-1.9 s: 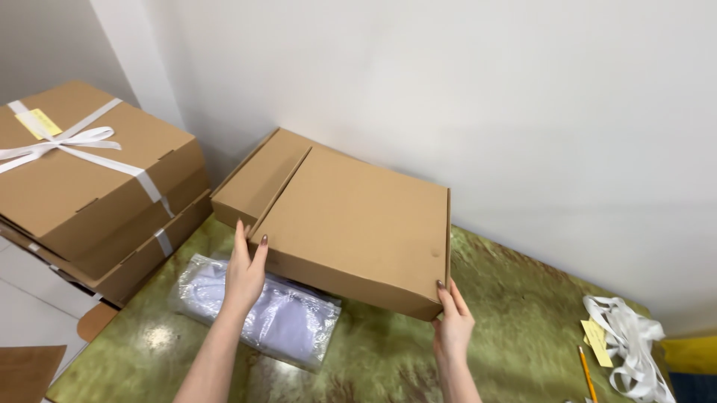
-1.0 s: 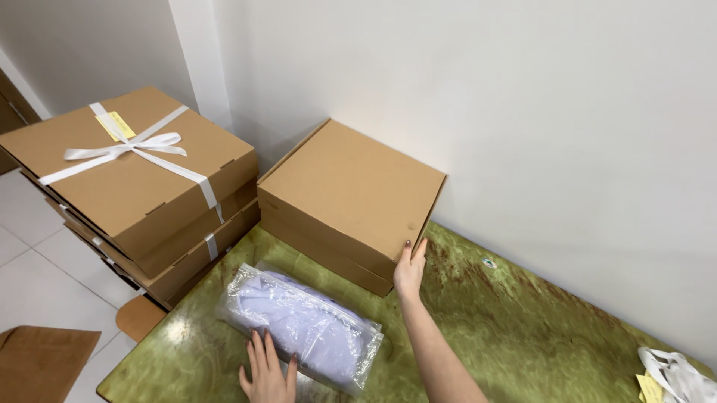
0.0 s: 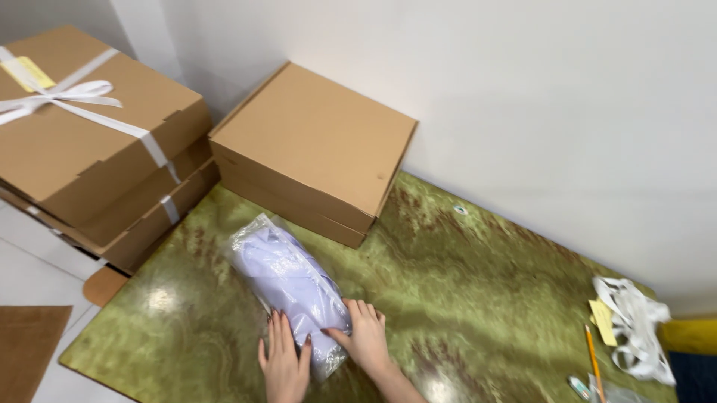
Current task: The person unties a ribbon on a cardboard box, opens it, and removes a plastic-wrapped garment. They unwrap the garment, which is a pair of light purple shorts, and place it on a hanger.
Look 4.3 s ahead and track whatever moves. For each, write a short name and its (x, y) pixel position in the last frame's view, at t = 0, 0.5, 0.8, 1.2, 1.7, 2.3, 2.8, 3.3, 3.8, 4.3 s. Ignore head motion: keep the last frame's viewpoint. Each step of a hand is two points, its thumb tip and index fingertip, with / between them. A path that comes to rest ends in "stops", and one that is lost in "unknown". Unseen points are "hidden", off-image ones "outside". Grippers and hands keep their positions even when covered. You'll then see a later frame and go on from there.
clear plastic zip bag: (291, 293) (401, 341) (499, 364) (533, 381) (519, 385) (506, 380) (502, 377) stops
light purple shorts: (290, 288) (403, 337) (502, 363) (538, 381) (546, 386) stops
left hand: (309, 339)/(282, 315) (411, 394)/(390, 357) outside/(487, 368) outside/(517, 397) (423, 371)/(430, 377) (431, 398)/(433, 396) (427, 399)/(431, 396) (434, 401)/(437, 400) (439, 401)/(437, 401) outside/(430, 400)
right hand: (324, 331)/(343, 303) outside/(441, 381) outside outside outside outside (438, 396)/(440, 399) (443, 395)/(440, 395) stops

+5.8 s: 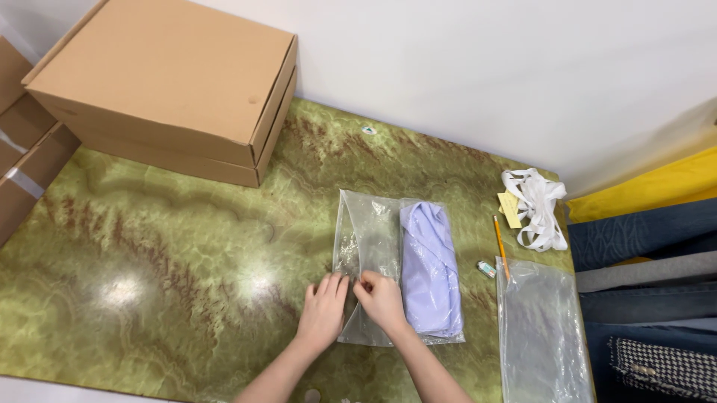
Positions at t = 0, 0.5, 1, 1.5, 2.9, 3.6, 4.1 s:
clear plastic zip bag: (398, 269) (391, 276) (407, 279) (407, 271) (375, 279) (377, 294) (380, 291)
light purple shorts: (430, 269) (430, 269) (430, 269) (465, 278) (429, 278) (247, 277) (178, 274)
left hand: (335, 306)/(346, 277) (392, 288)/(403, 264) (421, 283)/(431, 258) (433, 271)/(449, 259) (417, 292)/(428, 278) (264, 296)/(245, 272) (235, 275)/(199, 247)
right hand: (358, 284)/(369, 295) (407, 282)/(420, 303) (432, 271)/(444, 300) (415, 279)/(434, 303) (479, 299)/(477, 306) stops

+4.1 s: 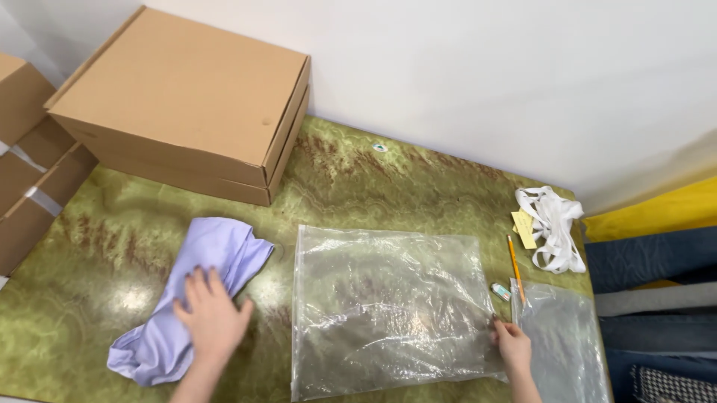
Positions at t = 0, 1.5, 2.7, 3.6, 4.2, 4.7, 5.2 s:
clear plastic zip bag: (392, 311) (330, 305) (341, 311) (392, 268) (382, 268) (372, 282) (364, 297)
left hand: (248, 297)/(212, 268) (286, 273)/(301, 268) (287, 268)/(280, 270) (331, 258)/(314, 247) (321, 275)/(327, 275) (309, 297)/(307, 318) (288, 325)/(278, 307)
right hand: (496, 321)/(493, 334) (293, 334)/(300, 339) (379, 244)/(383, 242) (455, 305)/(450, 302) (442, 305)/(435, 306) (434, 307)/(444, 322) (421, 312)/(434, 334)

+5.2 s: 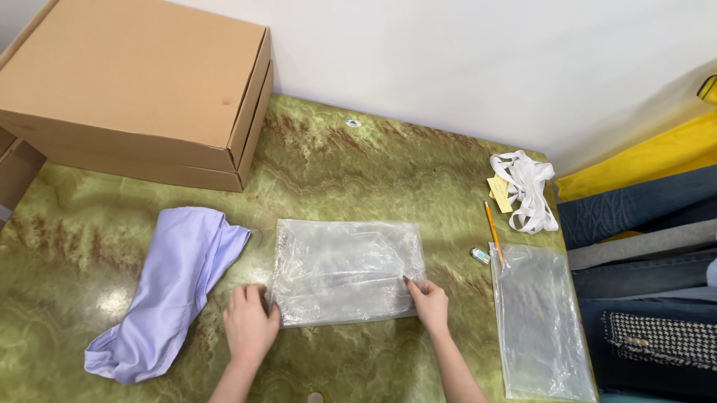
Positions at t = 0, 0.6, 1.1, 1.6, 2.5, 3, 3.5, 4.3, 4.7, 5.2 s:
clear plastic zip bag: (348, 272) (349, 272) (354, 270) (353, 272) (351, 270) (344, 269) (348, 267) (349, 277) (348, 292) (356, 305)
left hand: (274, 307)/(263, 291) (335, 273)/(327, 238) (337, 268)/(323, 230) (338, 270)/(322, 231) (343, 259)/(332, 226) (325, 247)/(310, 218) (327, 262)/(310, 233) (318, 246)/(313, 220) (317, 250)/(306, 234) (328, 278)/(320, 281)
right hand: (406, 281)/(420, 300) (363, 261)/(379, 234) (367, 262)/(386, 237) (366, 264)/(385, 240) (350, 248)/(366, 223) (381, 249)/(402, 228) (372, 259)/(393, 233) (422, 310)/(444, 293) (395, 343)/(391, 341) (398, 330)/(395, 333)

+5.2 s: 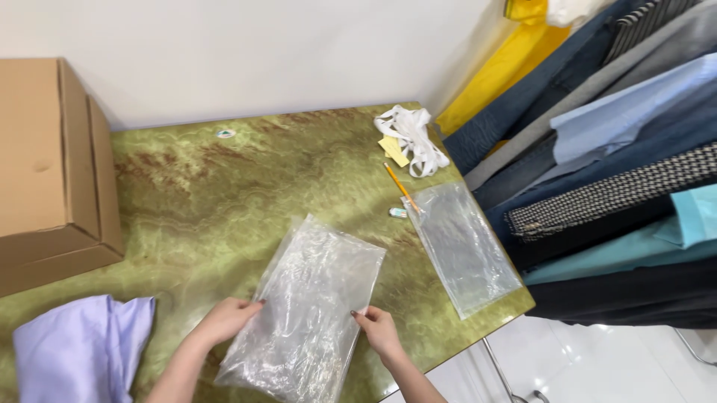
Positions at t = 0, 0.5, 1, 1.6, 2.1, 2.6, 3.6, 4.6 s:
clear plastic zip bag: (306, 311) (376, 281) (475, 244) (470, 244) stops
light purple shorts: (81, 351) (81, 351) (81, 351) (81, 351) (81, 351) (81, 351) (117, 400) (190, 355)
left hand: (265, 302)/(259, 307) (332, 285)/(333, 290) (453, 250)/(456, 257) (455, 270)/(446, 240) (397, 276)/(378, 256) (212, 369)/(172, 359) (172, 377)/(172, 349) (160, 343)/(141, 331)
right hand: (354, 313)/(352, 317) (418, 270)/(417, 275) (506, 224)/(504, 218) (467, 240)/(473, 220) (420, 243)/(420, 223) (306, 305)/(306, 285) (192, 356)/(202, 339) (208, 354)/(208, 352)

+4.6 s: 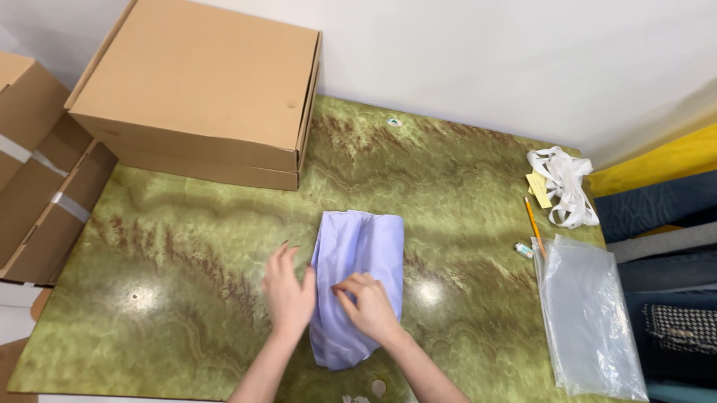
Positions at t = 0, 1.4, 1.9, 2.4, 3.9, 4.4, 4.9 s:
light purple shorts: (356, 283) (378, 283) (366, 276) (366, 278) (415, 274) (385, 299) (379, 296)
left hand: (309, 266)/(298, 251) (353, 299)/(349, 269) (329, 301)/(319, 268) (325, 255)/(317, 224) (353, 271)/(345, 273) (251, 308)/(243, 317) (341, 290)/(327, 260)
right hand: (337, 293)/(335, 291) (417, 309)/(430, 274) (475, 266)/(475, 267) (388, 303)/(406, 279) (426, 263)/(429, 270) (510, 311)/(512, 311) (406, 286)/(421, 263)

